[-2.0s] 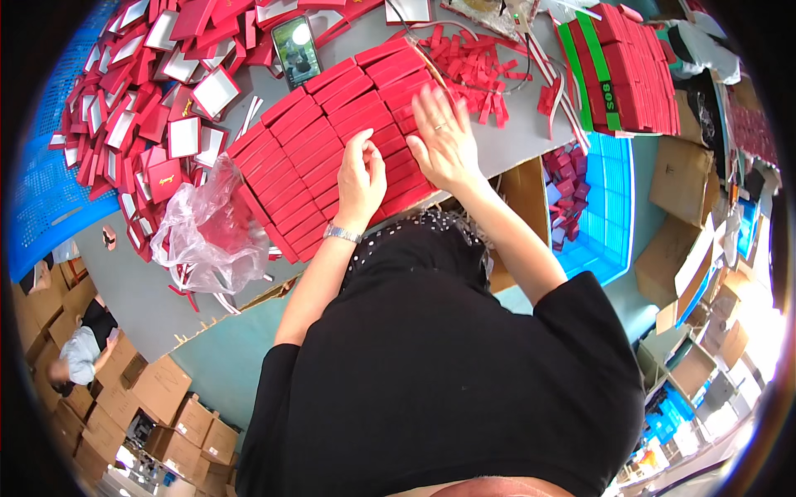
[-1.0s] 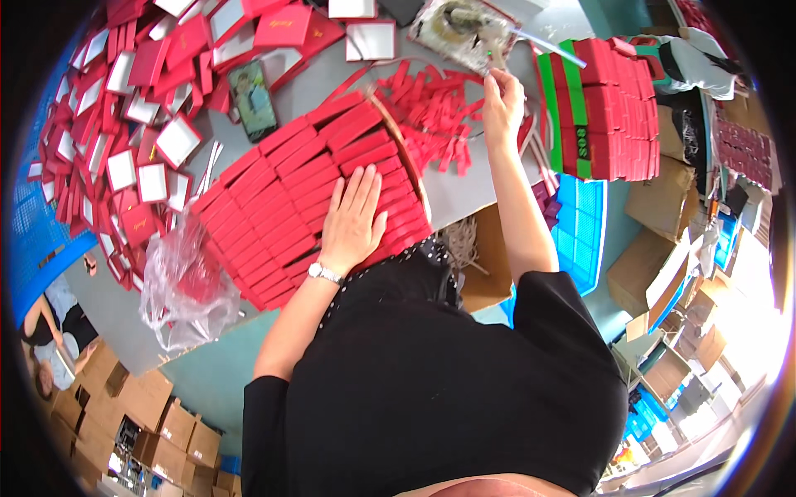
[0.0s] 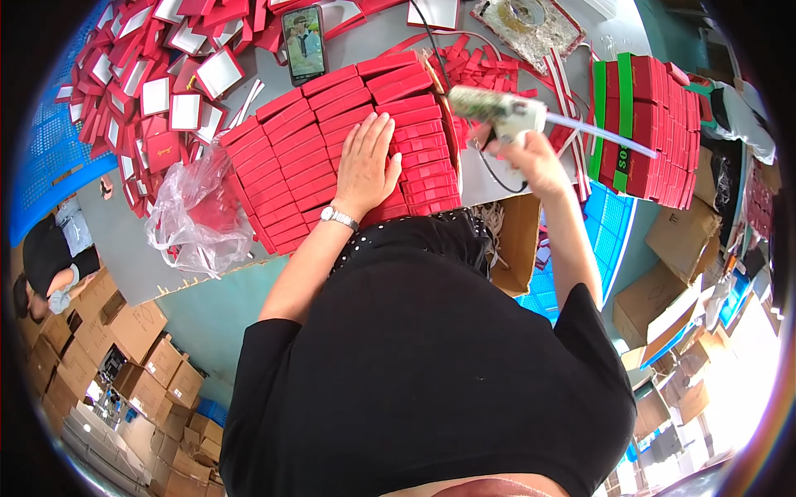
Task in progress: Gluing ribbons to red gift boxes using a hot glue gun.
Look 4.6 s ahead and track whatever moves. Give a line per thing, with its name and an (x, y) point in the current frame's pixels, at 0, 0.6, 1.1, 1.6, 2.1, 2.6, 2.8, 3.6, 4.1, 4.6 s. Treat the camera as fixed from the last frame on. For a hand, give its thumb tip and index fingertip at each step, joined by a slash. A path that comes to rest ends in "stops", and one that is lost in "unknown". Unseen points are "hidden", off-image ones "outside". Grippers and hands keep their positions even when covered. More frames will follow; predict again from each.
white hot glue gun: (505, 112) (458, 136) (476, 135) (483, 139) (451, 128) (474, 125) (472, 128) (456, 105) (473, 103) (447, 92)
right hand: (491, 148)/(486, 134) (449, 164)/(448, 152) (461, 160)/(461, 161) (465, 161)/(466, 154) (436, 154)/(441, 140) (456, 148)/(457, 146) (458, 152)/(461, 139) (443, 133)/(443, 126) (458, 127)/(459, 127) (434, 122)/(437, 116)

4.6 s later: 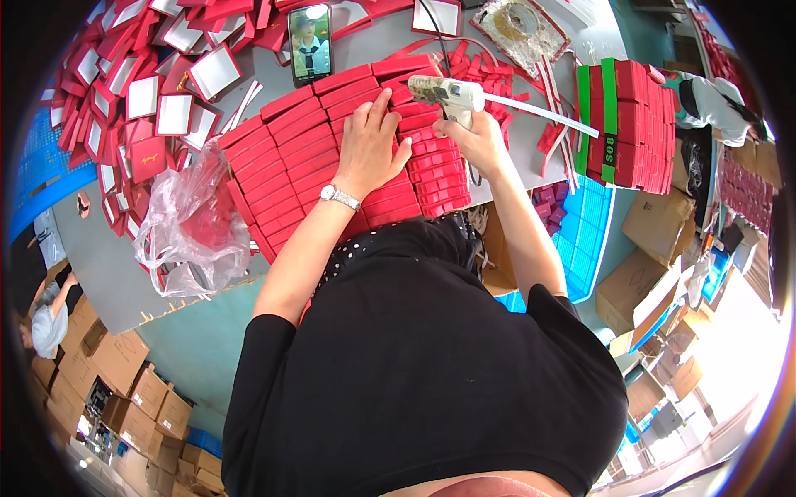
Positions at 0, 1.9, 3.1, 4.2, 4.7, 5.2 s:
white hot glue gun: (453, 94) (462, 73) (545, 48) stops
red ribbon bow: hidden hidden (468, 112) (446, 144) (416, 135) (417, 129)
left hand: (405, 139)/(396, 116) (402, 136)/(394, 117) (391, 138)/(388, 123) (438, 152)/(436, 150) (406, 139)/(396, 140) (402, 158)/(410, 134)
right hand: (442, 124)/(442, 118) (448, 99)/(449, 95) (472, 117)/(470, 103) (477, 128)/(474, 123) (432, 126)/(436, 119) (427, 120)/(432, 114)

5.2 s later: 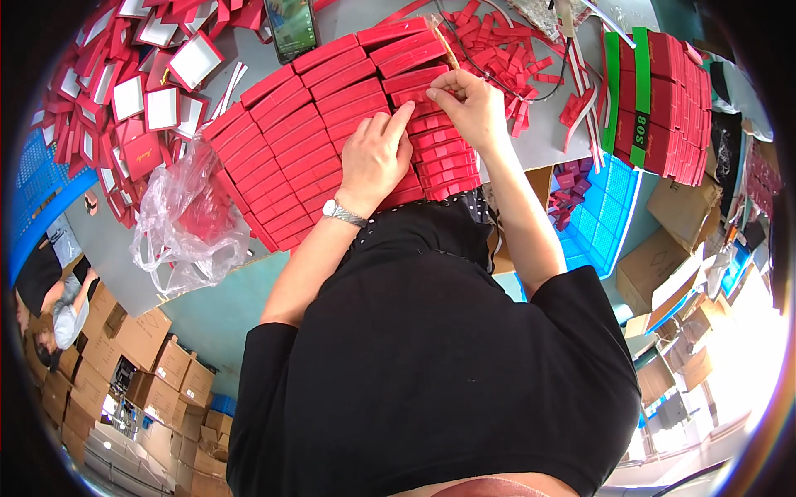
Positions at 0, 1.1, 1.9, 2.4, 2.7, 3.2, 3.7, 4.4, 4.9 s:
red ribbon bow: hidden hidden (508, 112) (420, 92) (412, 85) (412, 80) (421, 87) (419, 79) (419, 79)
red ribbon bow: hidden hidden hidden hidden hidden hidden hidden (488, 118) (428, 101)
left hand: (401, 134)/(409, 108) (405, 137)/(434, 95) (411, 142)/(418, 118) (409, 111)/(402, 116) (387, 119)/(391, 101) (391, 125)/(398, 88) (392, 122)/(403, 82) (435, 124)/(422, 95) (400, 115)/(408, 103)
right hand: (429, 91)/(435, 84) (490, 93)/(491, 85) (511, 105)/(517, 105) (438, 90)/(443, 89) (427, 80)/(435, 76) (425, 75)/(441, 74) (473, 64)/(482, 65) (500, 106)/(496, 103) (449, 90)/(435, 95)

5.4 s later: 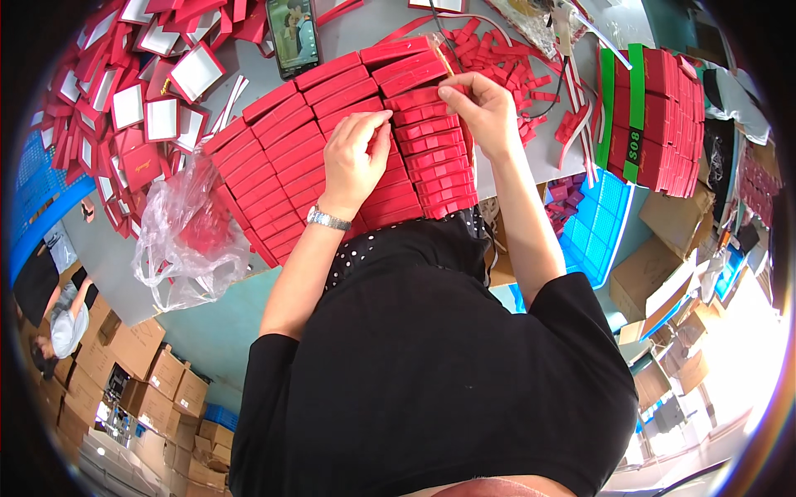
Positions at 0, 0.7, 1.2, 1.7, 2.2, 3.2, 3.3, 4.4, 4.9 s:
red ribbon bow: (418, 97) (413, 121) (409, 107) (408, 81) (405, 79) (413, 72) (416, 72) (410, 79) (410, 79)
red ribbon bow: hidden hidden hidden hidden hidden hidden (499, 94) (405, 73) (400, 69)
left hand: (385, 126)/(387, 114) (413, 126)/(409, 113) (402, 119)/(398, 109) (387, 127)/(393, 101) (388, 127)/(398, 91) (390, 122)/(412, 73) (391, 120)/(412, 74) (381, 103)/(379, 97) (372, 118)/(387, 81)
right hand: (438, 92)/(439, 88) (417, 112)/(419, 111) (423, 100)/(423, 97) (427, 70)/(430, 65) (423, 73)/(429, 66) (494, 96)/(502, 87) (495, 92)/(507, 80) (425, 65)/(427, 58) (419, 61)/(423, 53)

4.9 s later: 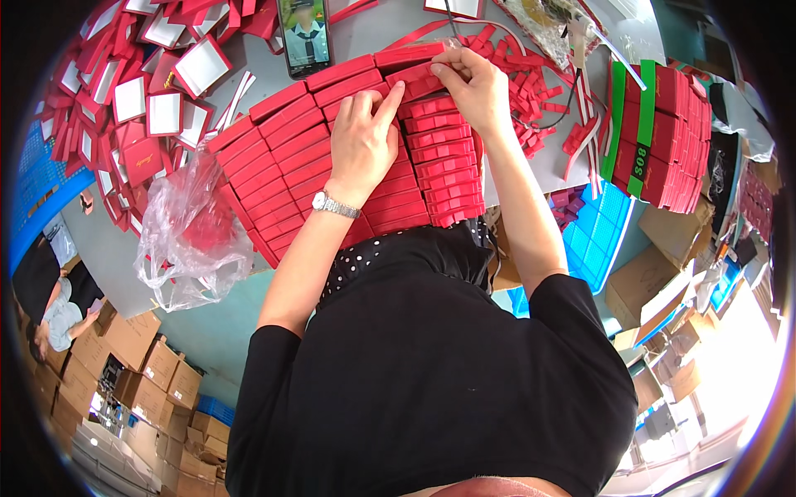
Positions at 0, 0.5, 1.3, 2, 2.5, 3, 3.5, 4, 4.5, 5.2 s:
red ribbon bow: hidden hidden (526, 84) (448, 102) (400, 56) (403, 54) (405, 54) (417, 52) stops
left hand: (384, 123)/(401, 86) (389, 119)/(400, 82) (427, 121)/(431, 90) (430, 99)/(437, 98) (378, 96)/(383, 72) (380, 100)/(395, 62) (383, 98)/(390, 62) (382, 91)/(393, 58) (387, 97)/(390, 57) (376, 95)/(367, 60)
right hand: (434, 67)/(438, 59) (436, 63)/(450, 58) (527, 88)/(532, 85) (452, 106)/(459, 92) (419, 52)/(426, 48) (416, 49)/(427, 50) (422, 45)/(433, 47) (472, 30)/(474, 39) (385, 88)/(399, 39) (377, 85)/(388, 38)

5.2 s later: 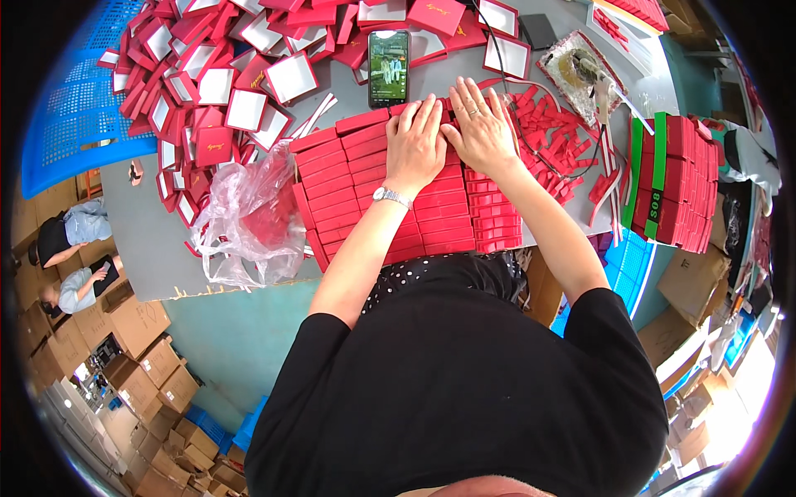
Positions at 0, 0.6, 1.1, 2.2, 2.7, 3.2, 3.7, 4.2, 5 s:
white hot glue gun: (602, 86) (602, 86) (602, 86) (692, 162) (672, 171) (629, 151) (617, 152) (627, 201) (548, 214)
tray of red gift boxes: (405, 184) (405, 184) (405, 184) (405, 184) (405, 184) (405, 184) (405, 184) (405, 184) (406, 166)
left hand: (441, 134)/(437, 103) (442, 130)/(440, 101) (429, 134)/(429, 104) (496, 242)/(508, 198) (475, 140)/(478, 128) (459, 101)/(459, 95) (457, 97)/(458, 89) (457, 175)/(459, 140) (447, 227)/(442, 190)
right hand: (443, 125)/(455, 88) (447, 120)/(458, 85) (534, 112)/(541, 95) (706, 163)/(705, 151) (655, 191)/(637, 166) (615, 177)/(600, 155) (602, 177)/(589, 157) (605, 223)/(594, 191) (535, 234)/(526, 221)

